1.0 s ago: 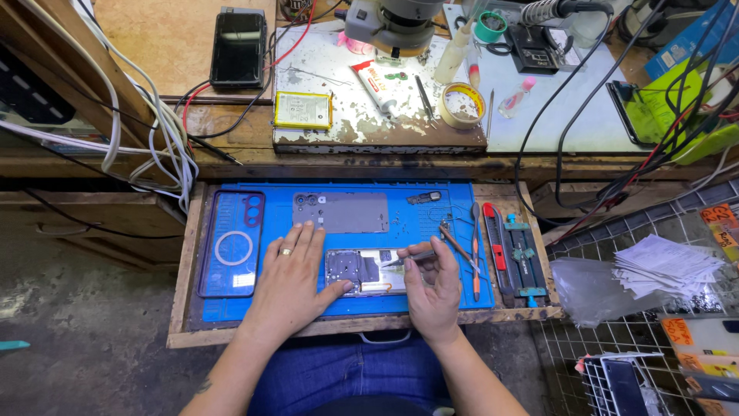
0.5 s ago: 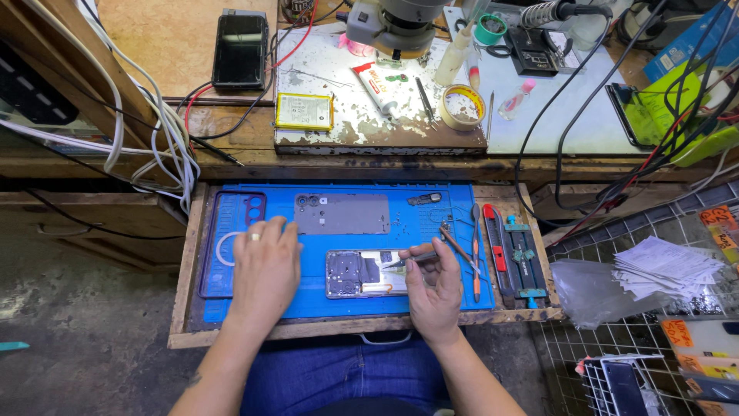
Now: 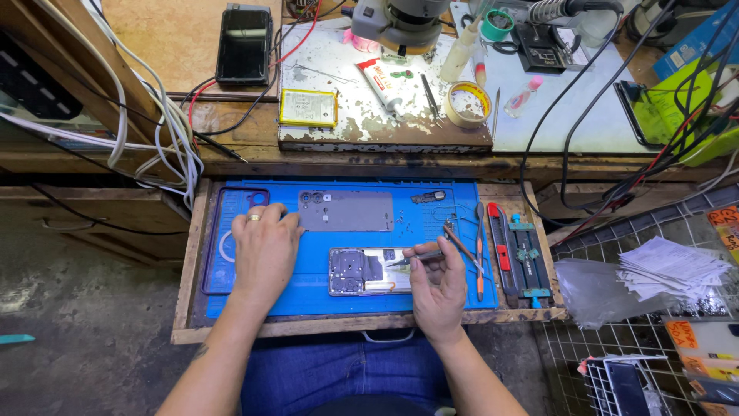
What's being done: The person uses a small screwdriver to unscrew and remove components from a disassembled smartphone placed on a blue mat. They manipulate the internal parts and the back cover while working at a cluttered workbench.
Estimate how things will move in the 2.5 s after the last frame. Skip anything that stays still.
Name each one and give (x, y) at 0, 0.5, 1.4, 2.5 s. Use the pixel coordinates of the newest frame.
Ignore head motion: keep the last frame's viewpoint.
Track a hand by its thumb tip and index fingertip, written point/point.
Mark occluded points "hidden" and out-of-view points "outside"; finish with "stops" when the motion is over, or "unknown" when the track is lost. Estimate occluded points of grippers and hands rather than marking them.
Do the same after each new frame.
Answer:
small metal-handled brush tool: (415, 258) (414, 258) (443, 272) (443, 272)
right hand: (412, 264)/(438, 237) (413, 264)/(439, 236) (372, 241)/(381, 213) (364, 239)/(362, 214)

